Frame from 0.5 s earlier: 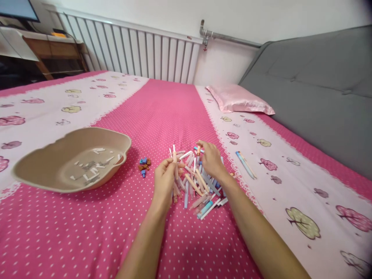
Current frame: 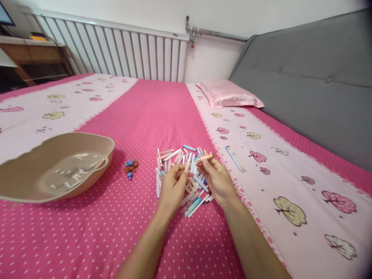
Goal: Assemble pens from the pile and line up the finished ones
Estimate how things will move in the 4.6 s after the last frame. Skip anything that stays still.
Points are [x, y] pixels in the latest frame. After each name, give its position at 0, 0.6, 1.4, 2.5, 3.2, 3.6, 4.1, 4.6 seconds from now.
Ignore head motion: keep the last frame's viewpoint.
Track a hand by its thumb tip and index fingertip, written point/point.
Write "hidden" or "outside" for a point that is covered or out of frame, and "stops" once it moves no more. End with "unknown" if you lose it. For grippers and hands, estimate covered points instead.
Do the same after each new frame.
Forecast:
pale pink pen barrel with white tip: [187, 168] [193, 171] [192, 172] [194, 173] stops
left hand: [190, 169]/[190, 170] [192, 175]/[195, 177] [194, 175]/[196, 174] [198, 177]/[198, 175] [199, 176]/[198, 175] [199, 176]/[198, 175] [203, 178]/[199, 176] [202, 177]/[200, 177]
right hand: [203, 158]/[202, 159] [206, 156]/[203, 155] [199, 162]/[196, 158] [196, 165]/[197, 163] [200, 163]/[196, 153] [197, 166]/[196, 157] stops

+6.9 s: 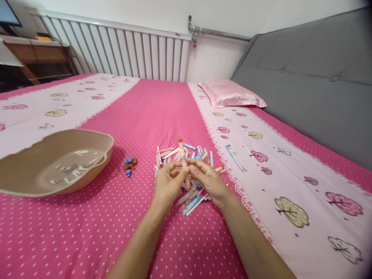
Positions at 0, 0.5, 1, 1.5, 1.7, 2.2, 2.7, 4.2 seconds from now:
pale pink pen barrel with white tip: [185, 166] [177, 170] [178, 166] [194, 171] [197, 171] [195, 172] [193, 168] [196, 168]
peach pen cap with brown end: [181, 148] [161, 150] [167, 143] [202, 155] [206, 157] [205, 160] [201, 152] [219, 144]
left hand: [194, 168]/[188, 168] [178, 160]/[175, 162] [184, 162]/[179, 160] [196, 173]/[196, 171] [198, 175]/[200, 173] [197, 176]/[197, 179] [198, 170]/[202, 179] [197, 172]/[198, 182]
right hand: [188, 168]/[184, 162] [182, 184]/[178, 167] [184, 188]/[180, 170] [201, 161]/[202, 154] [196, 164]/[203, 161] [192, 169]/[199, 165] [201, 161]/[200, 148] [211, 151]/[209, 144]

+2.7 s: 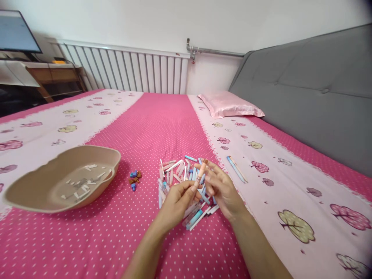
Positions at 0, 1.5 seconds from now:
peach pen cap with brown end: [203, 168] [219, 161]
right hand: [203, 177]/[203, 163] [212, 168]/[211, 160]

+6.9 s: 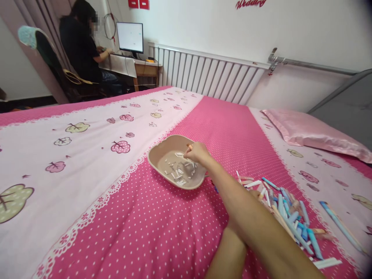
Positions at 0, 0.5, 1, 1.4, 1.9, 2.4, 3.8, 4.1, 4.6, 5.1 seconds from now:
pale pink pen barrel with white tip: hidden hidden hidden [283, 195] [291, 201] [277, 192] [273, 195] [271, 195] [270, 193] [262, 192]
peach pen cap with brown end: [189, 149] [207, 147] [248, 143] [361, 204] [348, 201] [326, 198] [330, 199] [326, 200] [320, 199] [315, 198]
small white pen part: hidden [184, 158] [232, 145] [328, 187] [315, 187] [302, 191] [294, 191] [291, 190] [285, 189] [283, 193]
right hand: [186, 158]/[187, 156] [185, 166]/[186, 160] [232, 147]/[232, 153] [333, 187]/[323, 190] [323, 187]/[314, 187] [310, 188]/[298, 190] [300, 191]/[295, 192] [298, 190]/[291, 190] [295, 190]/[287, 186] [294, 188]/[287, 189]

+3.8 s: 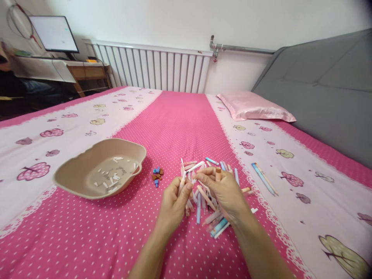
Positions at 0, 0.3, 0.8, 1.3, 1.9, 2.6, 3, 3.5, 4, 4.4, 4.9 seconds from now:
pale pink pen barrel with white tip: [182, 184] [182, 185] [179, 184] [173, 185] [167, 184] [171, 187] [173, 187] [178, 189] [175, 186] [172, 185] [175, 186]
peach pen cap with brown end: [218, 175] [216, 176] [213, 177] [211, 177] [208, 178] [205, 180] [201, 176] [191, 179] [188, 181] stops
small white pen part: [194, 176] [193, 176] [189, 176] [190, 180] [187, 180] [185, 183] hidden hidden hidden hidden hidden
left hand: [193, 182]/[189, 194] [192, 182]/[190, 194] [191, 180]/[189, 192] [192, 182]/[189, 181] [190, 182]/[185, 180] [190, 183]/[187, 182] [188, 182]/[187, 182] [183, 184]/[186, 181] [185, 186]/[182, 186] [184, 185]/[183, 189] [185, 189]/[179, 188]
right hand: [195, 175]/[198, 176] [194, 175]/[196, 175] [192, 176]/[195, 171] [193, 174]/[196, 174] [188, 179]/[191, 180] [186, 182]/[189, 179] [204, 167]/[200, 171] [196, 172]/[192, 175] [192, 171]/[192, 177] [191, 171]/[190, 178] [189, 173]/[189, 180]

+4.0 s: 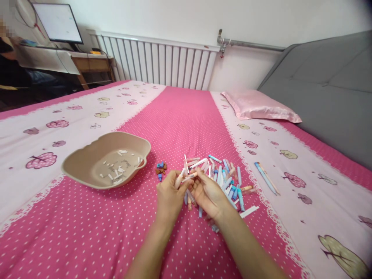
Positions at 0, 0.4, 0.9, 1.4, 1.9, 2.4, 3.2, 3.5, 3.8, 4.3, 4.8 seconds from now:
pale pink pen barrel with white tip: [179, 180] [176, 179] [179, 180] [176, 178] [175, 177] [188, 175] [188, 177] [190, 177] stops
peach pen cap with brown end: [192, 176] [192, 176] [191, 177] [191, 177] [188, 177] [204, 168] [204, 166] [207, 167] [206, 166] [207, 165] [209, 164]
left hand: [189, 180]/[186, 180] [188, 180]/[186, 183] [189, 183]/[183, 182] [189, 179]/[187, 181] [190, 182]/[185, 174] [189, 177]/[193, 176] [191, 178]/[194, 179] [190, 181]/[195, 177] [190, 181]/[197, 175] stops
right hand: [196, 166]/[196, 172] [195, 166]/[194, 172] [193, 167]/[193, 175] [192, 169]/[193, 175] [191, 171]/[188, 174] [206, 159]/[207, 165] [201, 163]/[198, 166] [200, 168]/[201, 170] [200, 168]/[199, 168] [201, 168]/[199, 167] [203, 166]/[203, 165]

